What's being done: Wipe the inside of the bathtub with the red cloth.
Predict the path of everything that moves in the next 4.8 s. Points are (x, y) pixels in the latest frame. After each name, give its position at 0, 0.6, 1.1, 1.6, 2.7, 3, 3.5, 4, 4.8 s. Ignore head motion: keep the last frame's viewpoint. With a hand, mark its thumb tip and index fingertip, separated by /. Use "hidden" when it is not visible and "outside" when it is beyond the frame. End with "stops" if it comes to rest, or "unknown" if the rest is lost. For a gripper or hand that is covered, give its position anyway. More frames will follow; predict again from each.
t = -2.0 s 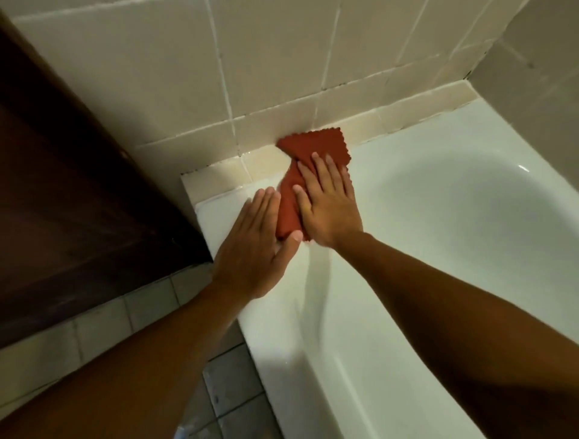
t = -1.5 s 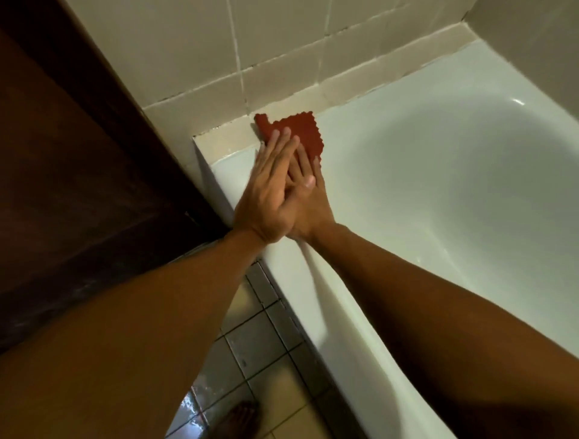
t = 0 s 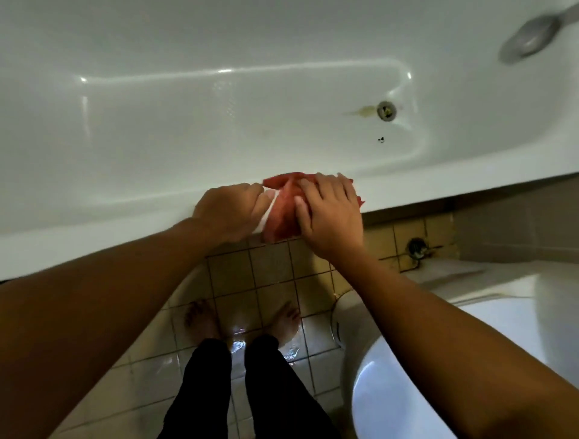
red cloth: (299, 201) (429, 178) (534, 151) outside outside outside outside outside (574, 52)
left hand: (267, 193)/(256, 196) (399, 185)/(383, 166) (465, 181)/(455, 156) (541, 163)/(534, 134) outside outside (576, 20)/outside outside outside
right hand: (303, 197)/(307, 183) (435, 176)/(437, 164) (539, 154)/(551, 145) (570, 143)/outside outside outside outside (575, 53)/(578, 50) (546, 73)/outside

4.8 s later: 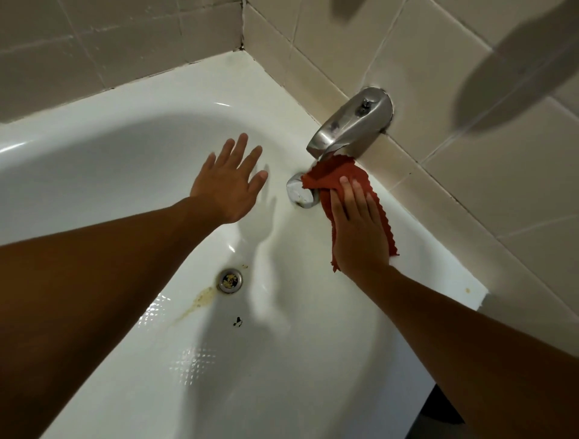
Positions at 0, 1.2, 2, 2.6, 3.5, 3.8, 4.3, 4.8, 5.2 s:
red cloth: (346, 201) (339, 188) (338, 187) (340, 186) (336, 185) (335, 185) (338, 185) (352, 197) (355, 203)
left hand: (262, 171)/(256, 144) (307, 178)/(315, 140) (299, 179)/(311, 139) (303, 181)/(308, 142) (301, 180)/(309, 140) (301, 180)/(308, 140) (306, 178)/(307, 140) (301, 180)/(307, 139) (299, 183)/(306, 138)
right hand: (335, 226)/(339, 186) (320, 201)/(337, 166) (320, 197)/(340, 160) (320, 203)/(343, 160) (317, 204)/(338, 167) (317, 200)/(340, 166) (320, 213)/(344, 159) (336, 232)/(363, 177) (338, 241)/(366, 184)

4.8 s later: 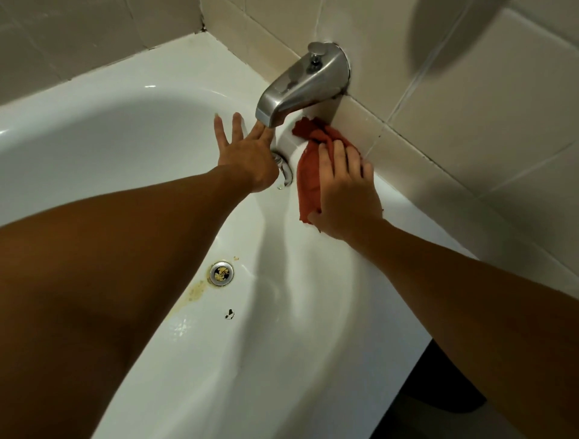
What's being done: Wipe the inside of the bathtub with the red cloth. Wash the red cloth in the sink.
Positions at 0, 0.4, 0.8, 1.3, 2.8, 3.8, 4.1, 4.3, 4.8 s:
red cloth: (322, 170) (326, 176) (341, 192) (342, 187) (447, 260) outside hidden hidden hidden
left hand: (269, 158)/(271, 113) (268, 161)/(270, 112) (273, 157)/(271, 112) (271, 163)/(272, 116) (447, 282)/(444, 242) outside unknown
right hand: (310, 210)/(332, 148) (314, 220)/(336, 154) (325, 239)/(352, 178) (323, 225)/(336, 159) (401, 290)/(458, 252) outside unknown

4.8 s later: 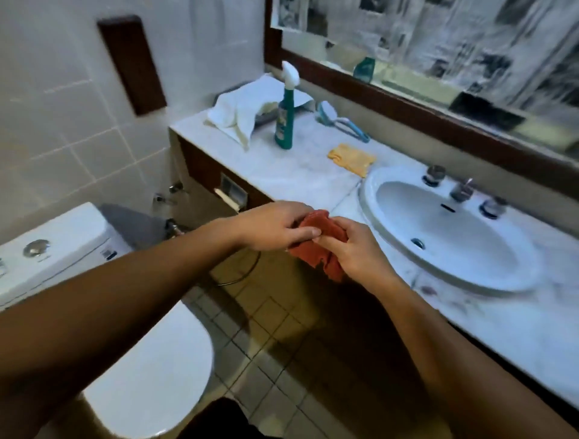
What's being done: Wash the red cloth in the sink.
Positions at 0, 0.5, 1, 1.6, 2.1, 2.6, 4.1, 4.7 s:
red cloth: (318, 243) (455, 209) (442, 214) (453, 223) (447, 229) (453, 231) (457, 228) (462, 227)
left hand: (320, 231)/(318, 227) (452, 197)/(442, 201) (447, 200)/(444, 210) (453, 206)/(462, 219) (457, 217)/(458, 224) (458, 212)/(445, 223) (462, 229)/(453, 230) (458, 226)/(454, 221)
right hand: (312, 233)/(313, 230) (452, 209)/(461, 210) (484, 201)/(508, 202) (472, 212)/(479, 211) (459, 221)/(456, 230) (466, 222)/(455, 230) (476, 212)/(473, 223) (470, 223)/(472, 224)

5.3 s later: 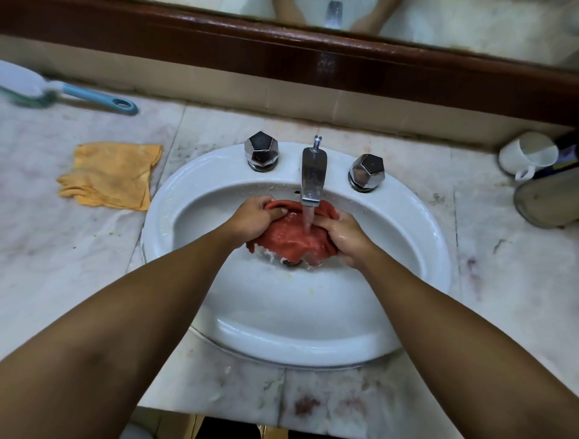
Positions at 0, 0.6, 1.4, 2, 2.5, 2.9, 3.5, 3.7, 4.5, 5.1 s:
red cloth: (292, 235) (319, 232) (321, 240) (303, 235) (296, 231) (307, 229) (294, 227) (294, 249) (283, 249) (277, 253)
left hand: (286, 208)/(283, 212) (316, 248)/(317, 229) (290, 232)/(308, 218) (297, 233)/(302, 223) (300, 251)/(293, 224) (317, 240)/(316, 235) (294, 246)/(290, 234) (294, 246)/(301, 261) (273, 247)/(271, 242) (264, 250)/(265, 227)
right hand: (305, 217)/(307, 209) (312, 223)/(314, 210) (309, 236)/(304, 237) (296, 251)/(304, 244) (296, 244)/(298, 236) (353, 171)/(377, 146) (359, 151)/(384, 156) (301, 263)/(310, 210) (279, 258)/(291, 256) (257, 269)/(267, 261)

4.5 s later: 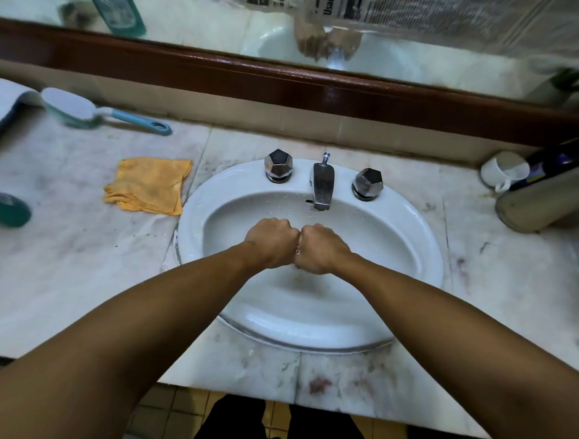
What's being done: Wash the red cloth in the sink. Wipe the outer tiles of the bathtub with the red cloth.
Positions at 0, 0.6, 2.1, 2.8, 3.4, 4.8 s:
red cloth: (298, 247) (293, 249) outside hidden hidden hidden
left hand: (290, 245)/(287, 242) (282, 248)/(283, 228) outside unknown
right hand: (295, 255)/(305, 252) (278, 262)/(285, 256) outside unknown

